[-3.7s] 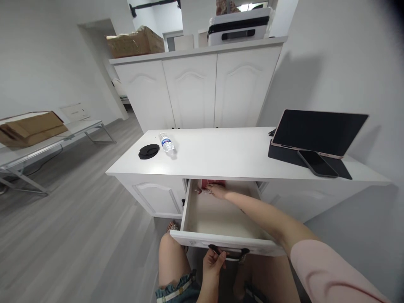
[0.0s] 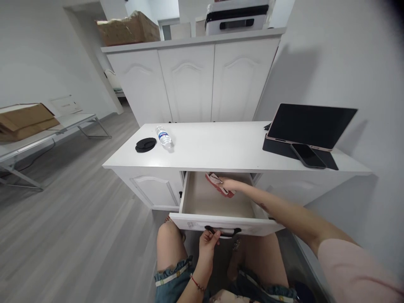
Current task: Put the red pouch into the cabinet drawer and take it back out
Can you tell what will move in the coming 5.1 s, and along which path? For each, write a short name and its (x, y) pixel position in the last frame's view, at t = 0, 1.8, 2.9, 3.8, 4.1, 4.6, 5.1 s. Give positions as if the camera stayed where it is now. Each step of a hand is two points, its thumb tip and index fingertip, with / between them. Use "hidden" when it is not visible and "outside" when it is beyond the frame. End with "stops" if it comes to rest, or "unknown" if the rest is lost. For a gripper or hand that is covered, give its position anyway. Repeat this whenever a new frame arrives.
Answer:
red cloth pouch with white lettering: (220, 184) (219, 193) (251, 203) (217, 212) (192, 207) (196, 199) (218, 196)
white drawer with black handle: (223, 226) hidden (221, 199) stops
right hand: (217, 185)/(214, 181) (226, 209)/(219, 210) (244, 213)/(240, 207) (216, 208)/(216, 207) (201, 205)/(199, 202) (212, 199)/(207, 194) (233, 199)/(225, 192)

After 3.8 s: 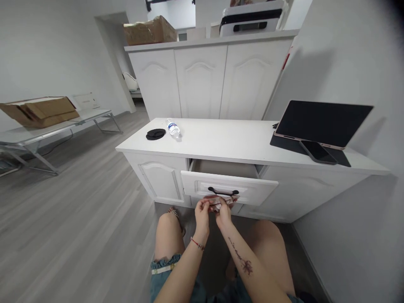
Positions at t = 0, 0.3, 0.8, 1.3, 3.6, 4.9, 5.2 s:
red cloth pouch with white lettering: (219, 201) (195, 194) (200, 183) (221, 183) hidden (222, 239) (225, 235)
white drawer with black handle: (224, 189) (224, 189) (224, 189) (224, 187) (223, 173) stops
left hand: (210, 201)/(209, 202) (189, 214)/(190, 215) (205, 207)/(203, 209) (222, 201)/(218, 193) (221, 173)/(218, 178) (211, 226)/(208, 221) (215, 225)/(211, 218)
right hand: (218, 197)/(218, 196) (204, 192)/(202, 189) (216, 184)/(210, 179) (237, 186)/(229, 180) unknown

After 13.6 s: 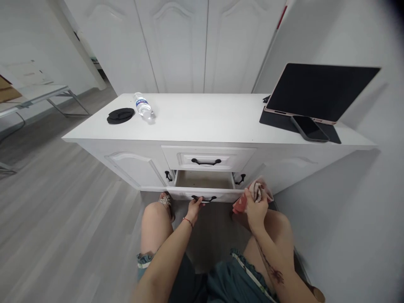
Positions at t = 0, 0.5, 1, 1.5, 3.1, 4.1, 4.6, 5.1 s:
red cloth pouch with white lettering: (252, 196) (216, 191) (185, 193) (188, 197) (229, 202) (190, 206) (180, 201) (194, 200)
right hand: (246, 190)/(252, 185) (209, 199)/(205, 193) (181, 205)/(175, 204) (180, 207)/(176, 201) (223, 203)/(223, 198) (197, 204)/(197, 202) (190, 202)/(188, 198) (204, 205)/(202, 197)

